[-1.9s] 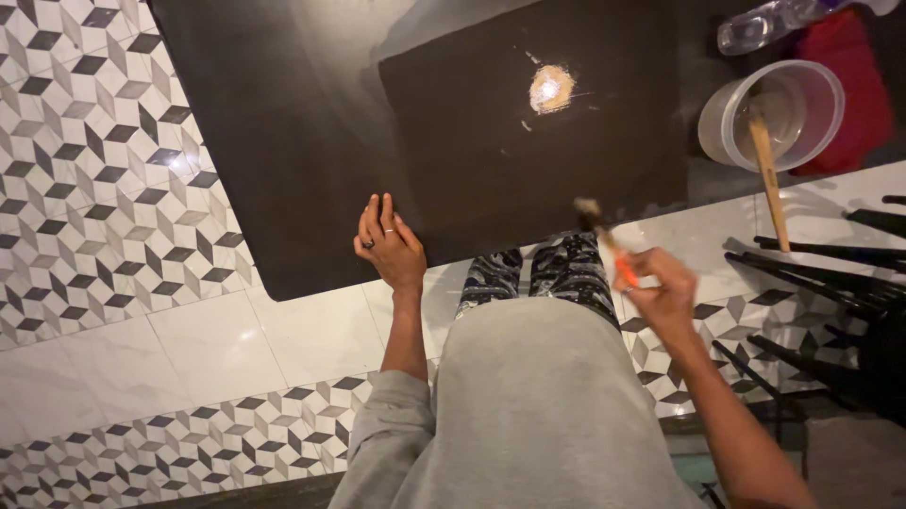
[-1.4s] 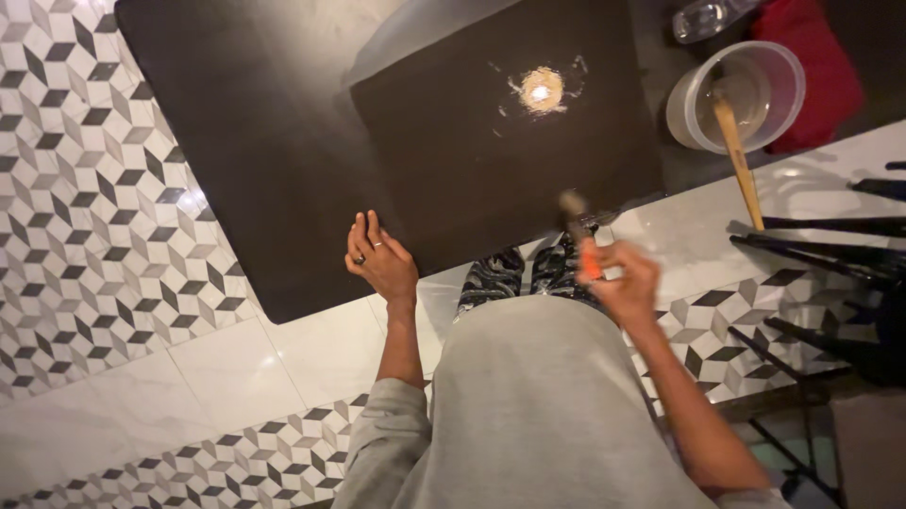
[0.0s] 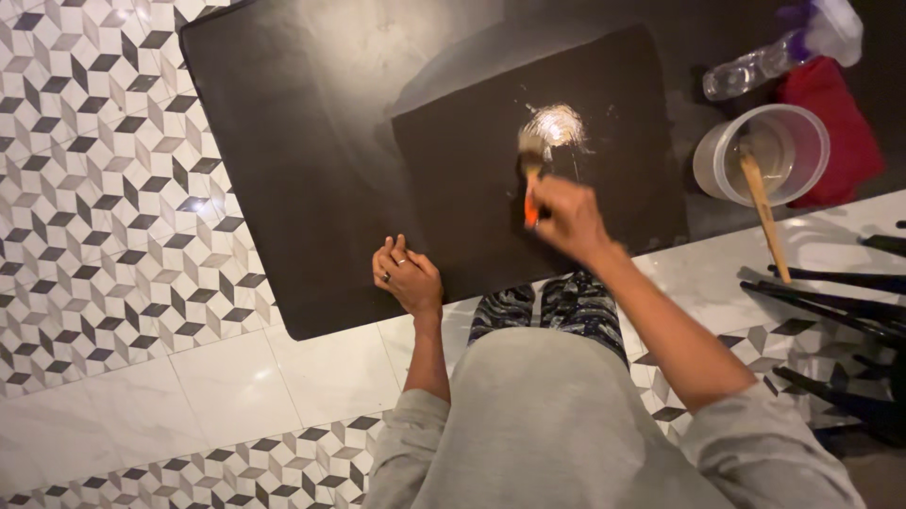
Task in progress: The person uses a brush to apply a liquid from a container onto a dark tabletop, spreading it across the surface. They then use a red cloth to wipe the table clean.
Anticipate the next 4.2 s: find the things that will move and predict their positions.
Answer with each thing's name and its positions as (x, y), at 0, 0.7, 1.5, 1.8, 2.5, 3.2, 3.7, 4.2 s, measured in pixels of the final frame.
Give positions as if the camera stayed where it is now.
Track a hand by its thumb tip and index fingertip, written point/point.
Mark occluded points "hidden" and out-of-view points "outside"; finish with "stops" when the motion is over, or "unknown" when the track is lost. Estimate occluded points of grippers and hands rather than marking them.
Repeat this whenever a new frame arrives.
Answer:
paintbrush with orange-tipped handle: (531, 174) (558, 129) (597, 135) (578, 220) (527, 229) (547, 229) (636, 180) (477, 253)
right hand: (534, 213)/(537, 205) (548, 170)/(559, 156) (594, 172)/(600, 164) (587, 258)/(585, 251) (537, 252)/(552, 247) (549, 254)/(558, 255) (648, 196)/(665, 202) (495, 288)/(493, 281)

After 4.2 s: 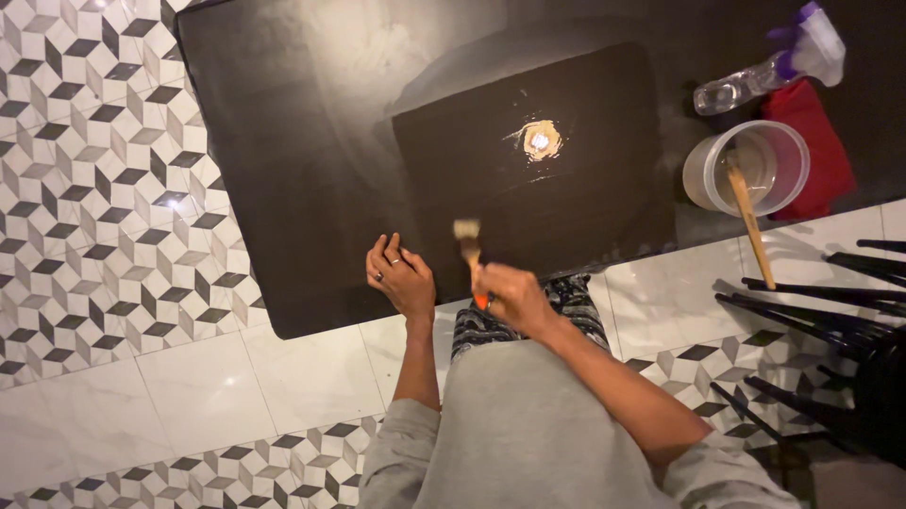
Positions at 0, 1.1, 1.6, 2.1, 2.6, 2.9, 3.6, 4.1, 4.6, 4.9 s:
paintbrush with orange-tipped handle: (471, 260) (457, 281) (468, 164) (503, 265) (497, 280) (535, 279) (572, 285) (562, 303) (619, 278) (617, 185)
right hand: (487, 295)/(486, 289) (476, 320)/(462, 314) (477, 204)/(472, 194) (524, 301)/(512, 299) (514, 314)/(506, 313) (550, 317)/(545, 315) (577, 325)/(575, 319) (563, 341)/(567, 334) (618, 314)/(626, 308) (612, 205)/(621, 216)

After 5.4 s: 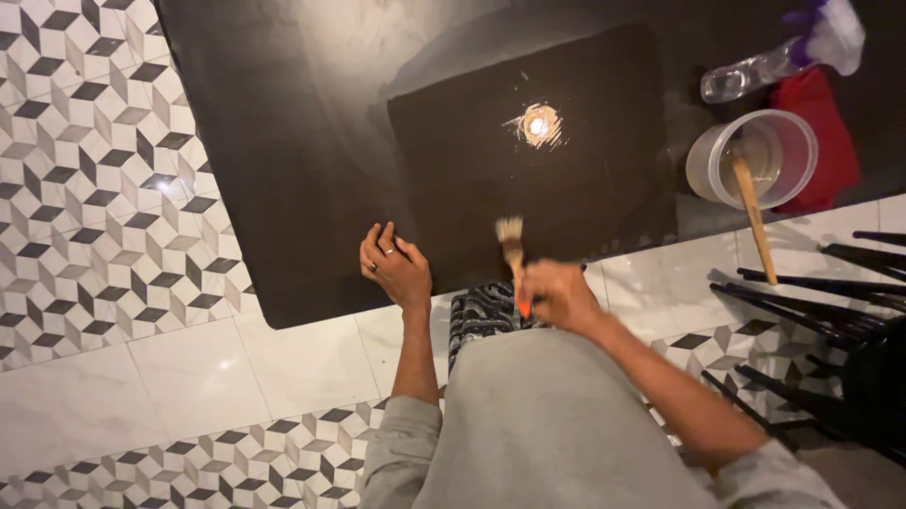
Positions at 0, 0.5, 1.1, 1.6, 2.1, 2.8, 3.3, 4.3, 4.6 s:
paintbrush with orange-tipped handle: (515, 263) (597, 190) (637, 204) (587, 270) (813, 215) (810, 198) stops
red cloth: (818, 140) (818, 140) (818, 140) (818, 140) (818, 140) (818, 140) (780, 155) (822, 183) (710, 231)
left hand: (400, 241)/(390, 227) (399, 241)/(388, 228) (400, 242)/(388, 227) (411, 245)/(388, 235) (608, 227)/(608, 214) (716, 216)/(685, 199) (710, 217)/(680, 200) (716, 200)/(742, 183) (630, 222)/(668, 186)
right hand: (534, 303)/(528, 301) (593, 209)/(600, 212) (627, 234)/(635, 231) (591, 292)/(601, 286) (794, 240)/(820, 237) (806, 182)/(820, 154) (776, 159)/(797, 146) (871, 157)/(830, 120) (745, 222)/(701, 198)

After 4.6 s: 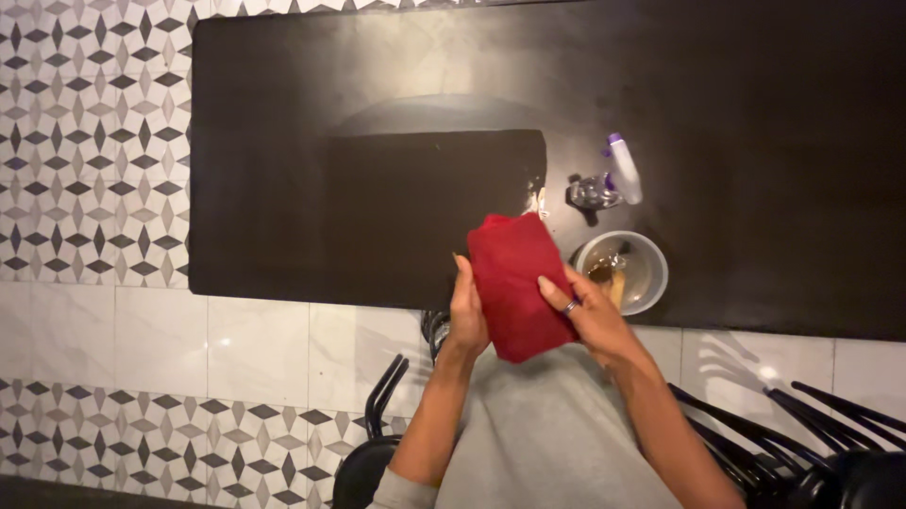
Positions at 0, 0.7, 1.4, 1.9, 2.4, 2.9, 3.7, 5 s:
red cloth: (521, 286) (407, 261) (354, 239) (349, 182) (379, 119) (387, 152) (374, 291) (389, 134)
left hand: (457, 260)/(506, 243) (340, 225)/(392, 220) (342, 232)/(359, 245) (326, 215)/(326, 192) (343, 133)/(354, 113) (356, 165)/(367, 148) (343, 303)/(354, 286) (361, 146)/(371, 132)
right hand: (545, 284)/(535, 261) (418, 252)/(418, 264) (339, 244)/(359, 231) (366, 203)/(347, 176) (387, 131)/(365, 110) (402, 174)/(378, 150) (384, 301)/(368, 282) (396, 141)/(382, 130)

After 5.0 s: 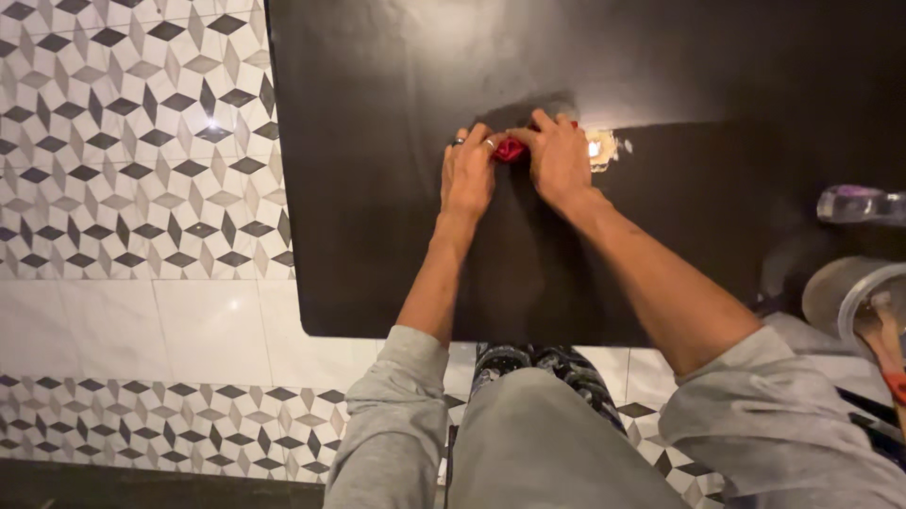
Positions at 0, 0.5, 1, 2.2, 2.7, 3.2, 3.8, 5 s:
red cloth: (529, 141) (525, 299) (528, 331) (568, 191) (591, 332) (600, 359) (568, 237) (660, 348)
left hand: (490, 156)/(505, 138) (487, 313)/(500, 297) (512, 367)/(500, 350) (532, 203)/(544, 181) (552, 340)/(573, 319) (576, 382)/(571, 366) (581, 266)/(556, 256) (621, 356)/(652, 336)
right hand: (534, 147)/(514, 132) (527, 306)/(505, 291) (538, 351)/(507, 338) (565, 198)/(548, 178) (593, 337)/(577, 316) (599, 367)/(581, 353) (549, 248)/(545, 246) (670, 351)/(651, 327)

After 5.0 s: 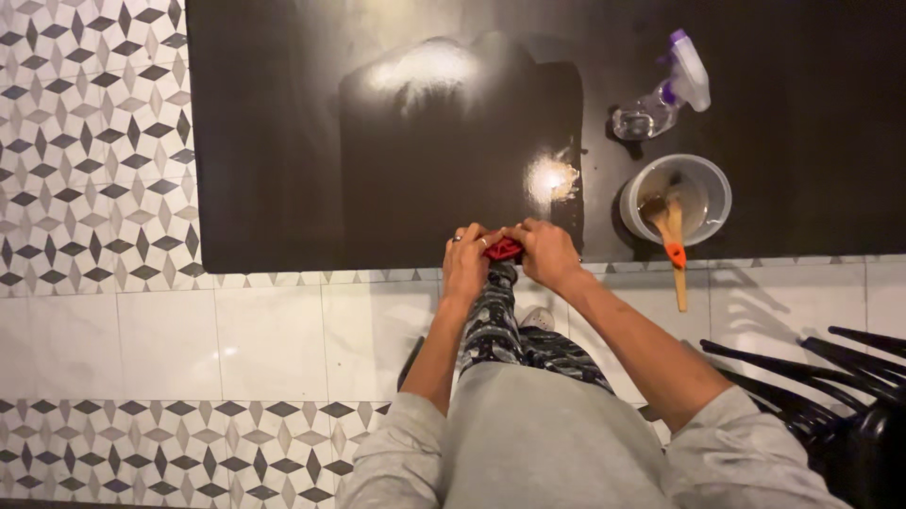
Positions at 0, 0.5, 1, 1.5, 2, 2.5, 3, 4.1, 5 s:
red cloth: (515, 246) (526, 250) (483, 138) (502, 103) (568, 203) (543, 259) (400, 244) (413, 99) (458, 218)
left hand: (481, 255)/(502, 231) (516, 285)/(505, 268) (487, 175)/(474, 165) (465, 131)/(470, 102) (526, 220)/(543, 197) (524, 252)/(553, 242) (381, 242)/(399, 223) (410, 110)/(402, 83) (450, 231)/(450, 212)
right hand: (528, 252)/(508, 230) (516, 263)/(507, 264) (465, 148)/(464, 149) (485, 112)/(475, 102) (564, 217)/(551, 195) (556, 273)/(557, 245) (418, 258)/(416, 228) (416, 115)/(412, 72) (455, 226)/(460, 203)

